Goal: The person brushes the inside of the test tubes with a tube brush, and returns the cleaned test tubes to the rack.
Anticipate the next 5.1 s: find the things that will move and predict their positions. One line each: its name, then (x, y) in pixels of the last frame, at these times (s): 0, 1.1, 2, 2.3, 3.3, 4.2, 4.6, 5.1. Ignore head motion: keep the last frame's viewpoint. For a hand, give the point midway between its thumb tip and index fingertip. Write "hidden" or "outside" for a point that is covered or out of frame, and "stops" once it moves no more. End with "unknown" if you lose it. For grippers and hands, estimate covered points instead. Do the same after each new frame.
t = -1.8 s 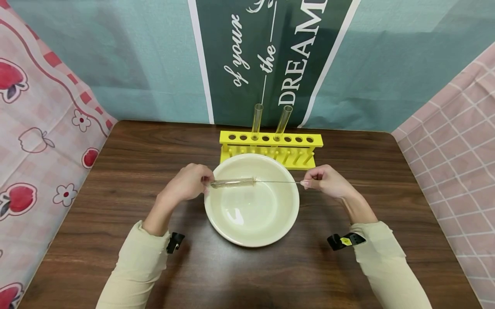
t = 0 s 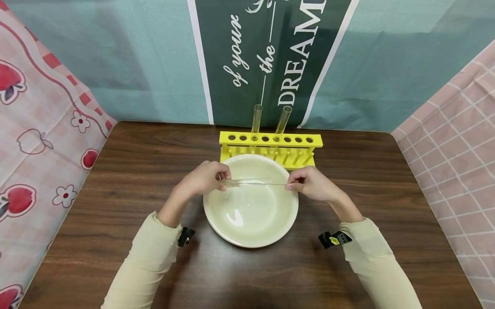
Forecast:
wire-handled bristle tube brush: (249, 184) (250, 185) (253, 187) (254, 187) (258, 187) (265, 183) (272, 184) (276, 185)
clear glass test tube: (230, 184) (230, 185) (230, 187) (229, 187) (225, 187) (216, 185) (210, 186) (207, 187)
left hand: (230, 187) (228, 190) (228, 191) (227, 191) (219, 191) (209, 191) (202, 191) (199, 191)
right hand: (293, 190) (295, 192) (298, 193) (298, 194) (306, 194) (319, 192) (325, 193) (331, 194)

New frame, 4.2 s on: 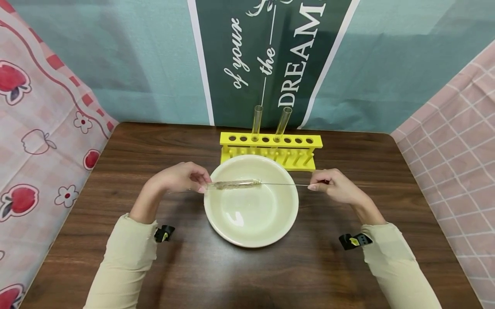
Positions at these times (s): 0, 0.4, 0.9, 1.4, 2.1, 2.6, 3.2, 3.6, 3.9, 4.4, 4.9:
wire-handled bristle tube brush: (265, 184) (272, 184) (276, 185) (278, 186) (278, 186) (283, 187) (282, 187) (280, 190) (282, 188) (281, 189) (279, 185)
clear glass test tube: (217, 185) (211, 186) (208, 187) (205, 188) (201, 189) (198, 189) (197, 191) (198, 192) (197, 192) (200, 192) (206, 187)
left hand: (210, 191) (203, 191) (200, 191) (196, 192) (192, 194) (187, 194) (188, 195) (189, 196) (189, 195) (192, 195) (199, 190)
right hand: (318, 192) (324, 193) (330, 194) (332, 195) (333, 196) (338, 195) (335, 196) (333, 197) (335, 197) (332, 196) (330, 192)

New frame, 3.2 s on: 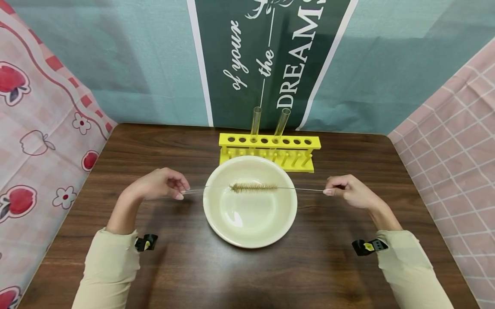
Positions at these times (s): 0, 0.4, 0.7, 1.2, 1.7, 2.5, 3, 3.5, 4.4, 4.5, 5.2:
wire-handled bristle tube brush: (281, 188) (279, 191) (281, 189) (280, 190) (278, 185) (271, 181) (265, 181) (259, 184) (250, 188) (247, 188) (246, 186)
clear glass test tube: (196, 191) (197, 193) (197, 192) (199, 192) (205, 188) (206, 182) (212, 182) (216, 184) (231, 188) stops
left hand: (187, 196) (188, 197) (188, 196) (191, 195) (198, 191) (201, 186) (207, 186) (210, 187) (231, 193) stops
right hand: (333, 196) (331, 198) (333, 197) (330, 196) (328, 192) (319, 186) (314, 187) (309, 189) (295, 193) (293, 193) (291, 191)

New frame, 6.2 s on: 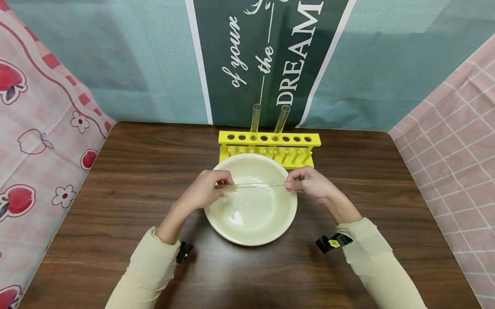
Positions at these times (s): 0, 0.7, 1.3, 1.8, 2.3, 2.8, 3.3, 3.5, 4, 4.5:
wire-handled bristle tube brush: (247, 185) (246, 187) (249, 186) (252, 186) (254, 186) (257, 186) (261, 187) (264, 187) (270, 186) (284, 183)
clear glass test tube: (232, 186) (230, 186) (228, 187) (225, 187) (223, 187) (219, 189) (214, 190) (212, 191) (205, 191) (185, 188)
left hand: (233, 193) (230, 191) (229, 190) (226, 190) (222, 190) (216, 192) (211, 195) (209, 196) (197, 196) (177, 194)
right hand: (292, 189) (289, 192) (293, 192) (297, 190) (299, 190) (304, 190) (310, 191) (313, 191) (319, 190) (333, 190)

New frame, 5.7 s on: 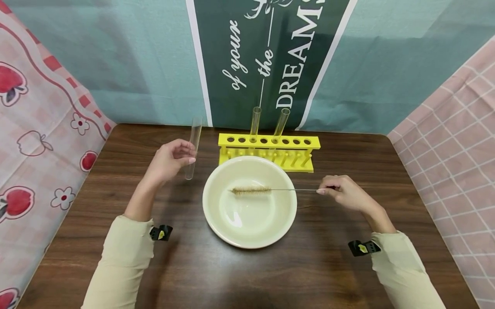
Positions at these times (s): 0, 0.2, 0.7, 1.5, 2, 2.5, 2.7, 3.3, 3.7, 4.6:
clear glass test tube: (193, 149) (199, 139) (216, 121) (227, 108) (230, 118) (231, 130) stops
left hand: (197, 154) (203, 147) (220, 130) (232, 116) (235, 125) (234, 135) (234, 136) (235, 143) (248, 143) (259, 134)

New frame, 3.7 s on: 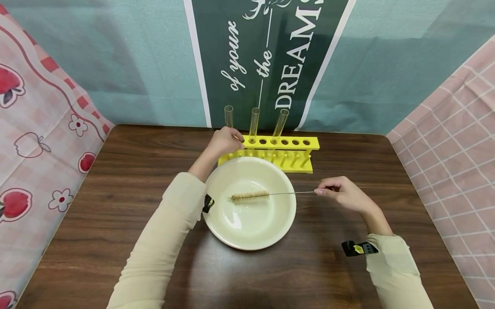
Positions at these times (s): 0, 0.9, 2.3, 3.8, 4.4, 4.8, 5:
wire-handled bristle tube brush: (278, 193) (277, 194) (276, 198) (284, 191) (292, 179) stops
clear glass test tube: (253, 133) (254, 131) (259, 111) (200, 173) (201, 180) (205, 182) (205, 182)
left hand: (247, 143) (258, 135) (265, 118) (196, 176) (197, 184) (201, 185) (202, 186)
right hand: (325, 195) (323, 196) (323, 198) (333, 190) (343, 183) stops

